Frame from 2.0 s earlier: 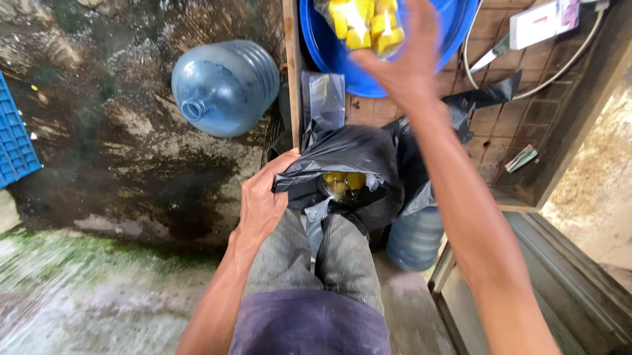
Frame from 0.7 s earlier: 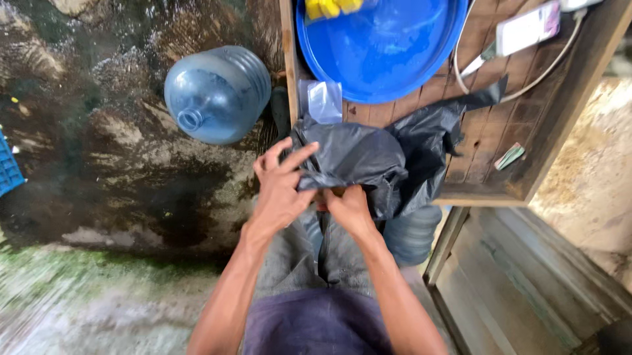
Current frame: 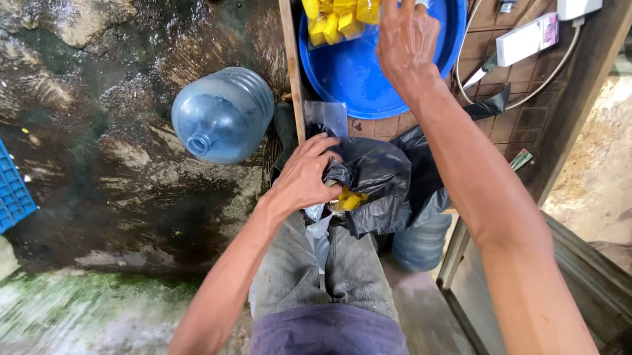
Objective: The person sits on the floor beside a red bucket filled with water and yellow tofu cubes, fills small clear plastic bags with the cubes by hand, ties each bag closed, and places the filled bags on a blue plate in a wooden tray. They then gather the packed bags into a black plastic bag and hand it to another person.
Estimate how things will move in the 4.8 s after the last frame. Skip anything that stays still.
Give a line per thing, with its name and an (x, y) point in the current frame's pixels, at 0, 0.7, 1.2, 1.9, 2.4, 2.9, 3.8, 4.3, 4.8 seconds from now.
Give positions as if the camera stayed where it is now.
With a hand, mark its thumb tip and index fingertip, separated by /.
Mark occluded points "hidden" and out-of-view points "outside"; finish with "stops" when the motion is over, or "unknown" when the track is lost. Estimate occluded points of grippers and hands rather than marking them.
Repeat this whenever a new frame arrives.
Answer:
black plastic carrier bag: (367, 179) (385, 150) (383, 176) (388, 198) (408, 200) (389, 181) (396, 199) (387, 210) (380, 222)
clear bag of yellow tofu: (341, 20) (412, 202) (353, 178) (335, 190) (355, 182) (351, 181) hidden hidden hidden
clear bag of yellow tofu: hidden outside outside outside outside (398, 95) (355, 224) (342, 211) (369, 235)
left hand: (336, 186)/(338, 161) (356, 138)/(363, 130) (342, 157)/(354, 139) (325, 182)/(329, 165) (355, 192)/(360, 147) (347, 208)/(361, 176) (341, 236)/(351, 207) (330, 252)/(344, 228) (318, 235)/(329, 212)
right hand: (391, 31)/outside (495, 236)/(489, 236) (357, 211)/(370, 207) (434, 265)/(437, 259) (510, 181)/(540, 162) unknown

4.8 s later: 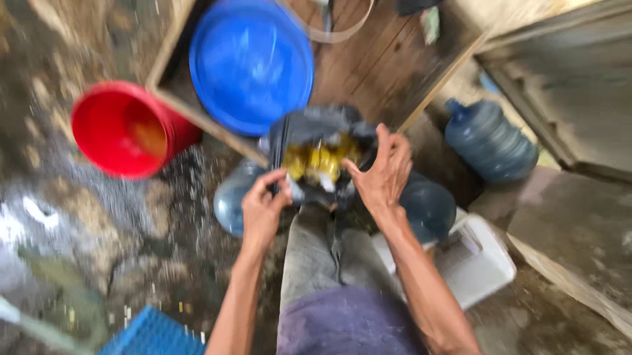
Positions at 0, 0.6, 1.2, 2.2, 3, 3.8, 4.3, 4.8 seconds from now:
black plastic carrier bag: (321, 148) (329, 147) (466, 65) hidden hidden outside outside outside
second black plastic bag: (417, 5) (417, 5) (417, 5) outside outside outside (408, 30) (410, 39)
left hand: (289, 193)/(284, 174) (295, 175)/(295, 165) (454, 225)/(447, 197) outside outside outside (429, 7)/(426, 39) (449, 21)/(432, 30)
right hand: (355, 166)/(379, 136) (377, 158)/(374, 156) (576, 210)/(468, 107) unknown

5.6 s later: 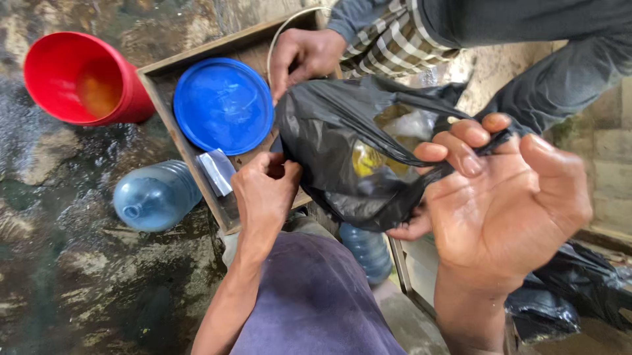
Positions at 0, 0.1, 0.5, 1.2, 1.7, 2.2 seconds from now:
black plastic carrier bag: (357, 150) (351, 148) (355, 145) (342, 137) hidden hidden
second black plastic bag: (286, 158) (280, 148) (304, 124) (323, 138) (343, 116) (392, 92)
left hand: (290, 161)/(284, 157) (291, 158)/(284, 157) (296, 149)/(289, 147) (281, 120)/(314, 134) (299, 104)/(320, 109) (323, 92)/(334, 97)
right hand: (544, 141)/(508, 129) (530, 138)/(502, 126) (444, 158)/(432, 143) (351, 134)/(352, 135) (370, 119)/(376, 110) (377, 154)/(379, 153)

